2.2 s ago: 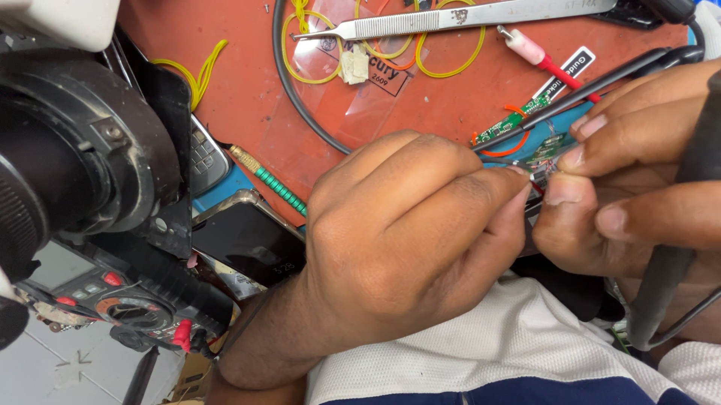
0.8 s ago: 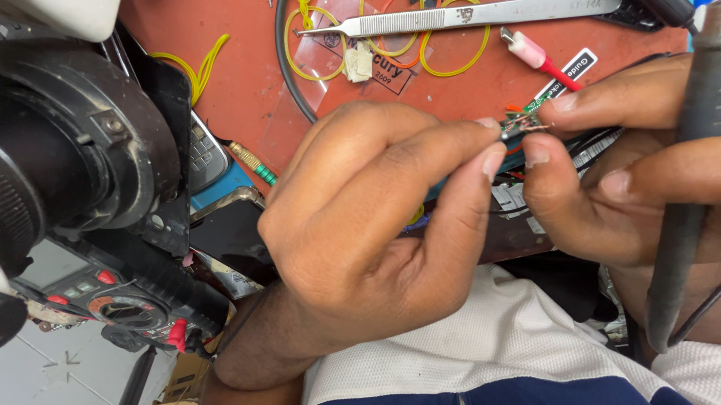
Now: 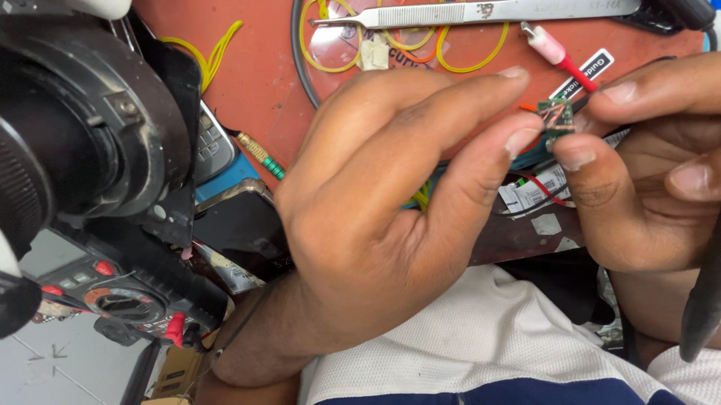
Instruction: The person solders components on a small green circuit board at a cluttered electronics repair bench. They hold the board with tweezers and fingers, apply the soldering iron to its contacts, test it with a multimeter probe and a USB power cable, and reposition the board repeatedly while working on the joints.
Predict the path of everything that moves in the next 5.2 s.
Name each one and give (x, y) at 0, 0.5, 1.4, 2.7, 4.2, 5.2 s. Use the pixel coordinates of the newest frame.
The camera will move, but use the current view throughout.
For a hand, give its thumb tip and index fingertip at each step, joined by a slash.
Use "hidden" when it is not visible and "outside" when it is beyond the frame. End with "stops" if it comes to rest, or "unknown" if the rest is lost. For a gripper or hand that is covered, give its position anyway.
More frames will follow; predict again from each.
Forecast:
small green circuit board with attached black cable: (557, 117) (551, 120) (520, 106) (521, 106) (586, 103) (583, 112)
soldering iron with dark handle: (705, 292) (707, 306) (684, 45) (665, 78) hidden hidden
left hand: (499, 144)/(491, 103) (506, 152)/(503, 132) (481, 124)/(486, 116) (489, 133)/(486, 131) (527, 148)/(517, 155) (590, 183)/(565, 190)
right hand: (569, 146)/(663, 149) (571, 147)/(677, 145) (578, 161)/(670, 155) (582, 176)/(657, 165) (607, 182)/(677, 163) (624, 183)/(682, 158)

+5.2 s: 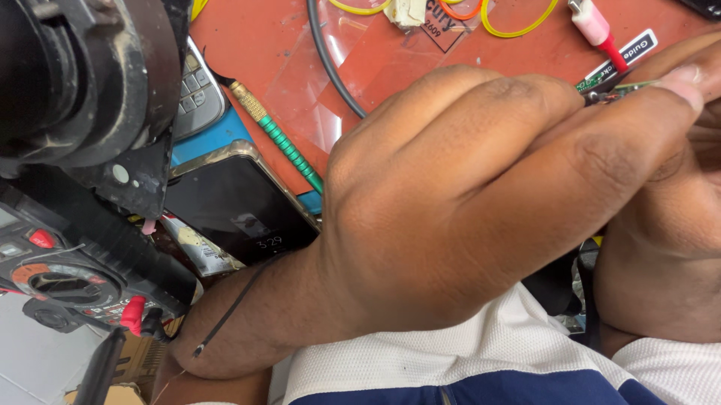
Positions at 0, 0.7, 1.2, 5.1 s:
small green circuit board with attached black cable: (620, 91) (626, 88) (641, 87) hidden
left hand: (655, 158)/(625, 165) (588, 146)/(557, 160) (617, 159)/(584, 172) unknown
right hand: (631, 175)/(697, 151) (658, 171)/outside (685, 175)/outside outside

